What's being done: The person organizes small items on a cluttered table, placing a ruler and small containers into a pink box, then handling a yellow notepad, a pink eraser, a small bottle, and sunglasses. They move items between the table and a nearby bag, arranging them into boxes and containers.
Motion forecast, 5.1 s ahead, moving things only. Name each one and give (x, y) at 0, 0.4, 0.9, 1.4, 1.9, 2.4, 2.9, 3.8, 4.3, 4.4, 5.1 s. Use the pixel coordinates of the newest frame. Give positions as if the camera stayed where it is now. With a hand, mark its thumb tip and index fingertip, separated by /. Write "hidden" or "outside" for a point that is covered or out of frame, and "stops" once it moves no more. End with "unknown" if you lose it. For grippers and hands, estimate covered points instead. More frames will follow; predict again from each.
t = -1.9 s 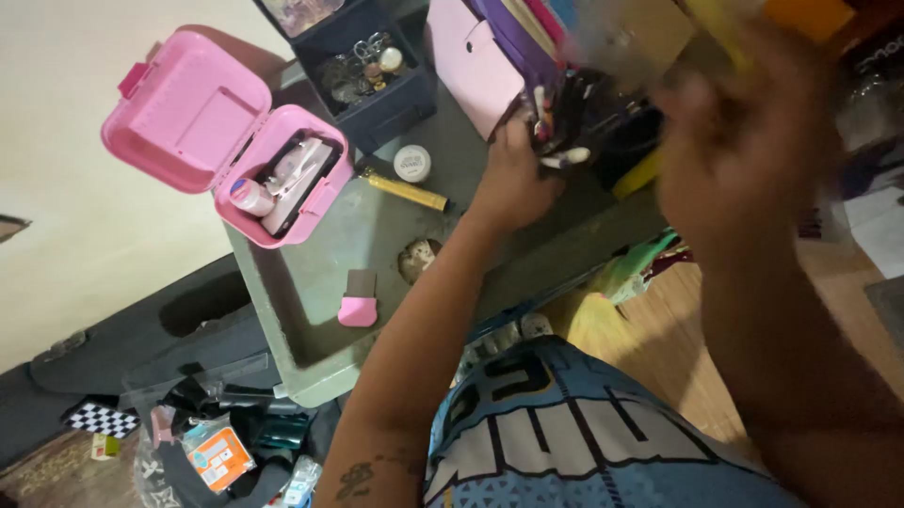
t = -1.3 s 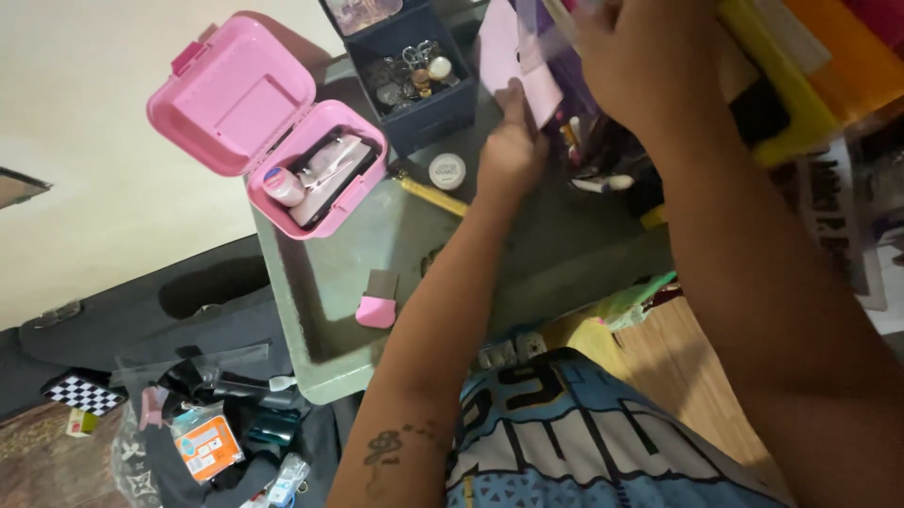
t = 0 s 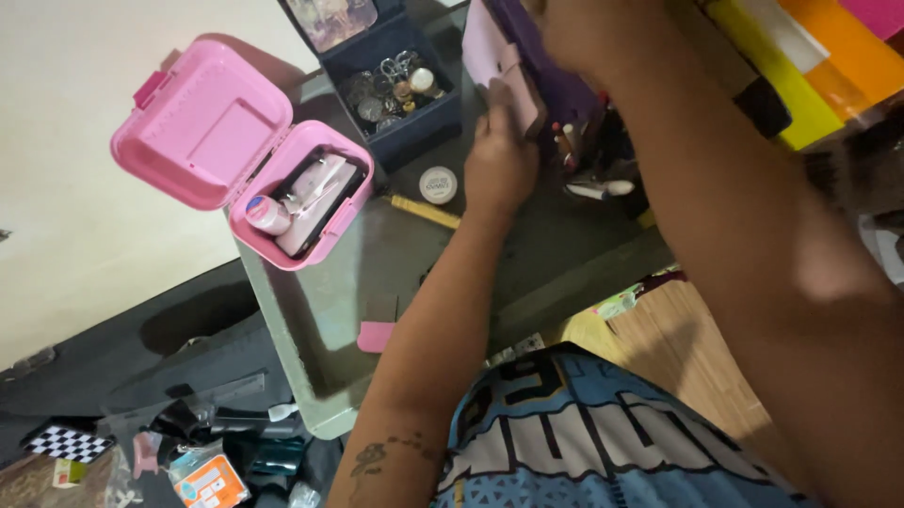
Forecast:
pink plastic box with crown latch: (275, 172) (275, 172) (275, 172) (293, 184) (286, 181) (278, 182) (291, 182) (286, 182) (298, 179) (282, 166) (310, 219)
gold hair trimmer: (424, 210) (424, 210) (424, 210) (428, 214) (434, 204) (307, 209) (305, 196) (305, 196) hidden hidden hidden
small bottle with pink and blue cap: (267, 214) (267, 214) (267, 214) (267, 214) (267, 214) (267, 214) (267, 214) (352, 267) stops
pale pink snap-closure notebook: (500, 68) (482, 66) (509, 77) (508, 96) stops
left hand: (522, 137)/(496, 80) (509, 141)/(474, 82) (548, 158)/(497, 81) (264, 228)/(226, 238) (205, 212)/(171, 198) (115, 199)/(147, 172) (107, 171)/(137, 146) (104, 186)/(132, 161) (305, 242)/(258, 177) (285, 230)/(250, 167) (273, 266)/(232, 236)
right hand: (540, 16)/(541, 12) (524, 77)/(530, 62) (563, 104)/(570, 62) (458, 265)/(458, 237) (464, 246)/(448, 209) (315, 190)/(301, 190) (370, 219)/(371, 201) (355, 281)/(356, 260) (350, 264)/(348, 220) (359, 259)/(360, 220) (378, 286)/(360, 256)

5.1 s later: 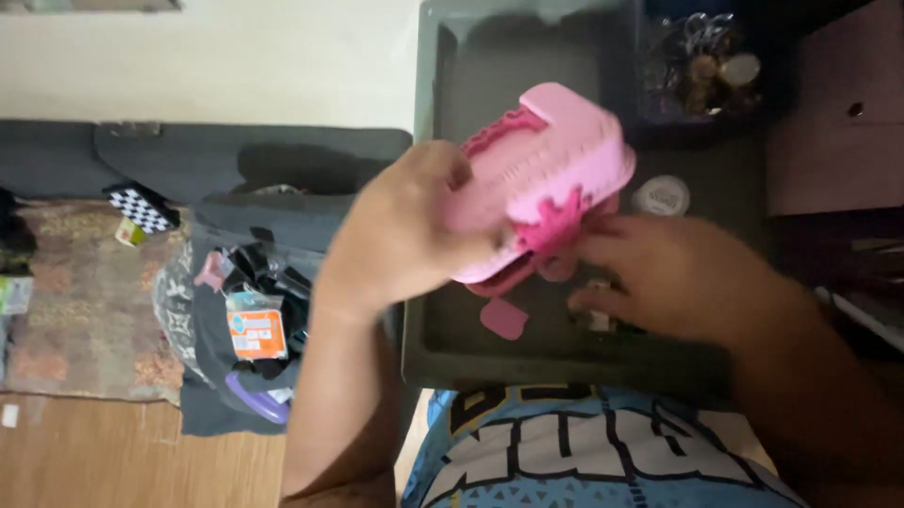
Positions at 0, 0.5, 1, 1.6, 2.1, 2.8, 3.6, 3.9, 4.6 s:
pink plastic box with crown latch: (534, 183) (494, 190) (495, 190) (498, 193) (501, 196) (496, 191) (491, 191) (492, 193) (494, 198)
gold hair trimmer: hidden (484, 245) (515, 267) (491, 215) (511, 195) (509, 189) (491, 192) stops
left hand: (497, 236)/(461, 170) (317, 131)/(357, 115) (406, 201)/(328, 134) (399, 199)/(334, 134) (401, 192)/(340, 130) (505, 255)/(513, 242) (509, 260)/(510, 237) (508, 253)/(511, 251) (450, 277)/(437, 254)
right hand: (578, 306)/(569, 257) (475, 215)/(472, 195) (503, 282)/(489, 238) (512, 250)/(463, 209) (525, 205)/(500, 167) (514, 208)/(487, 161) (511, 206)/(485, 167) (509, 206)/(483, 171) (506, 213)/(485, 178)

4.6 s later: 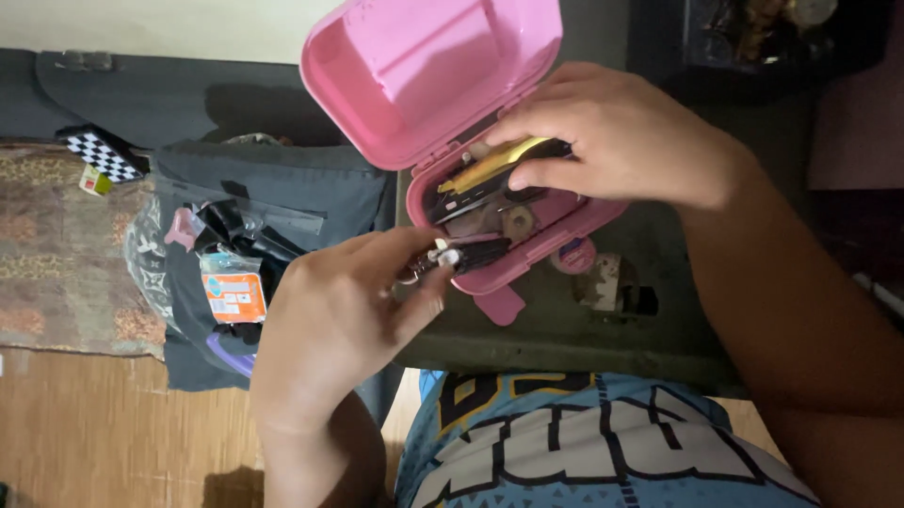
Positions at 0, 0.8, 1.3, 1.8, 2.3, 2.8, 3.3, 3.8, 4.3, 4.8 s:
pink plastic box with crown latch: (497, 162) (491, 161) (537, 130) (541, 68) (536, 58) stops
gold hair trimmer: (494, 164) (490, 208) hidden hidden hidden hidden hidden hidden hidden hidden
small bottle with pink and blue cap: (573, 255) (573, 255) (573, 255) (573, 255) (573, 255) (573, 255) (515, 233) (478, 209) (469, 201) (469, 201)
small white round jar: (699, 165) (699, 165) (699, 165) (699, 165) (699, 165) (665, 194) (645, 248) (533, 222) (522, 217) (522, 212)
pink fine-tooth comb: (500, 305) (500, 305) (500, 305) (500, 305) (524, 288) (499, 257) (486, 255) (472, 253) (458, 251) (638, 304)
left hand: (446, 268)/(430, 240) (344, 100)/(317, 44) (482, 242)/(460, 181) (514, 178)/(503, 95) (513, 307)/(500, 269) (509, 284)/(499, 237) (520, 233)/(504, 230) (489, 235)/(479, 209) (507, 266)/(465, 204) (635, 305)/(629, 292)
right hand: (514, 186)/(490, 142) (536, 268)/(528, 234) (571, 219)/(576, 209) (593, 188)/(634, 124) (580, 273)/(576, 194) (657, 227)/(668, 166) (646, 271)/(659, 230) (523, 233)/(530, 171) (519, 258)/(520, 197) (641, 320)/(638, 291)

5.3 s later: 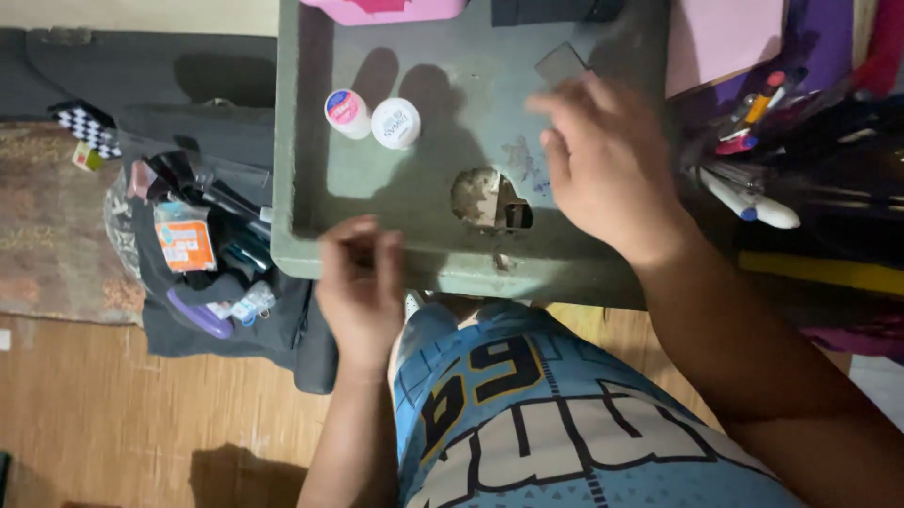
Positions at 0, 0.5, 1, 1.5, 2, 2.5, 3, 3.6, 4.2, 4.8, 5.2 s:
small bottle with pink and blue cap: (346, 111) (346, 111) (346, 111) (346, 111) (346, 111) (346, 111) (346, 111) (388, 108) (434, 105) (642, 216) (640, 206)
small white round jar: (395, 123) (395, 123) (395, 123) (395, 123) (395, 123) (395, 123) (395, 123) (395, 123) (467, 128) (679, 222) (678, 212)
pink fine-tooth comb: (568, 76) (596, 103) (604, 88) (564, 195) (818, 272) (742, 252) (729, 164) (726, 152) stops
left hand: (378, 236)/(373, 231) (520, 197)/(499, 148) (596, 105)/(586, 95) (558, 204)/(549, 185) (815, 273)/(858, 268) (734, 161)/(797, 82) (798, 112)/(804, 98) (383, 129)/(380, 64) (457, 162)/(461, 110) (668, 270)/(693, 213) (662, 208)/(659, 189)
right hand: (554, 129)/(547, 89) (551, 217)/(566, 209) (596, 184)/(617, 154) (571, 225)/(577, 198) (848, 283)/(873, 278) (774, 291)/(813, 266) (755, 195)/(773, 199) (602, 220)/(615, 216) (552, 257)/(566, 242) (717, 285)/(733, 246) (701, 266)/(702, 239)

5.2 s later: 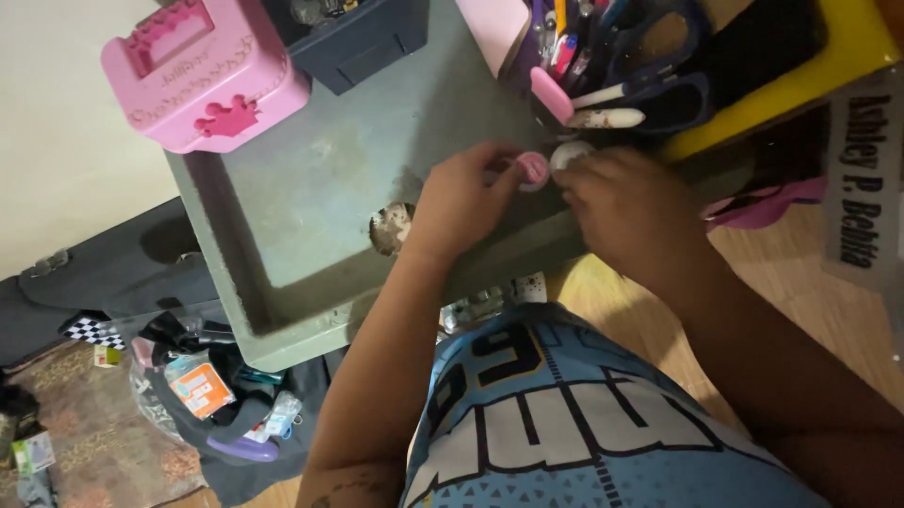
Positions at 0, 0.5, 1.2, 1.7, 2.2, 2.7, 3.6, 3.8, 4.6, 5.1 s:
small bottle with pink and blue cap: (528, 171) (564, 174) (574, 203) stops
small white round jar: (572, 158) (608, 164) (616, 195) stops
yellow plastic case: hidden hidden hidden outside outside outside outside outside (409, 136) (390, 59)
dark blue watch box: (350, 34) (350, 34) (350, 34) (350, 34) (350, 34) (350, 34) (350, 34) (350, 34) (323, 14) (297, 1)
left hand: (520, 168)/(515, 153) (550, 164)/(542, 169) outside outside outside outside outside outside (298, 112)/(261, 75) (256, 77)/(267, 45)
right hand: (570, 197)/(562, 175) (622, 191)/(613, 170) outside/(577, 507) outside outside outside outside outside (478, 143)/(484, 124) (481, 87)/(477, 81)

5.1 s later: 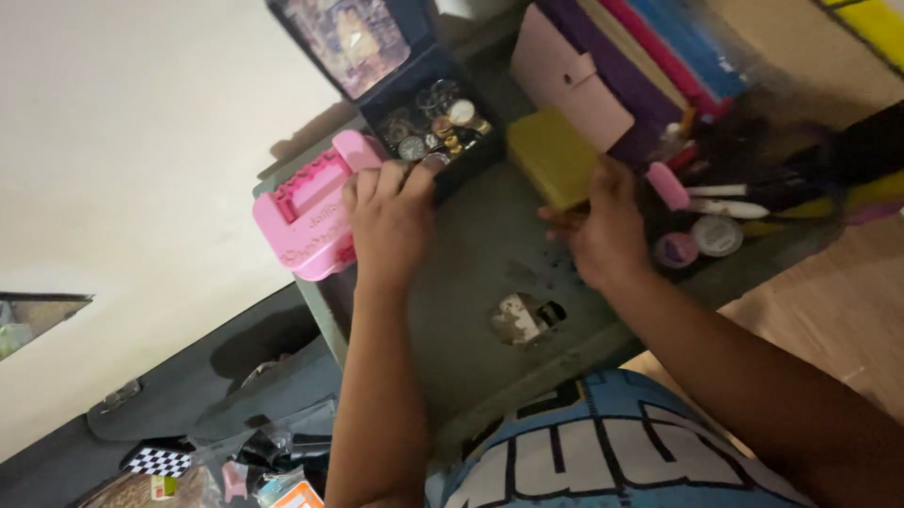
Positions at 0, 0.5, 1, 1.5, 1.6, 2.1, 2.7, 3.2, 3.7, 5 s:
pink plastic box with crown latch: (318, 205) (318, 205) (328, 199) (339, 213) (346, 222) (447, 289) (469, 244) (427, 161) (400, 132) (403, 119)
yellow plastic case: (554, 158) (535, 154) (490, 97) (466, 104) stops
dark blue watch box: (431, 124) (431, 136) (415, 144) (414, 147) (414, 147) (403, 158) (318, 215) (297, 235) (280, 221) (316, 196)
left hand: (423, 188)/(436, 162) (420, 189)/(425, 175) (371, 222)/(327, 176) (364, 250)/(311, 216) (354, 268)/(305, 219) (419, 358)/(386, 265) (324, 266)/(305, 266) (300, 289)/(279, 283) (290, 268)/(266, 267) (248, 110)/(171, 97)
right hand: (602, 166)/(585, 161) (569, 200)/(569, 190) (514, 156)/(521, 139) (470, 188)/(467, 136) (473, 180)/(471, 143) (462, 167)/(463, 151) (501, 319)/(464, 234) (461, 206)/(416, 142) (446, 160)/(393, 105) (419, 241)/(402, 200)

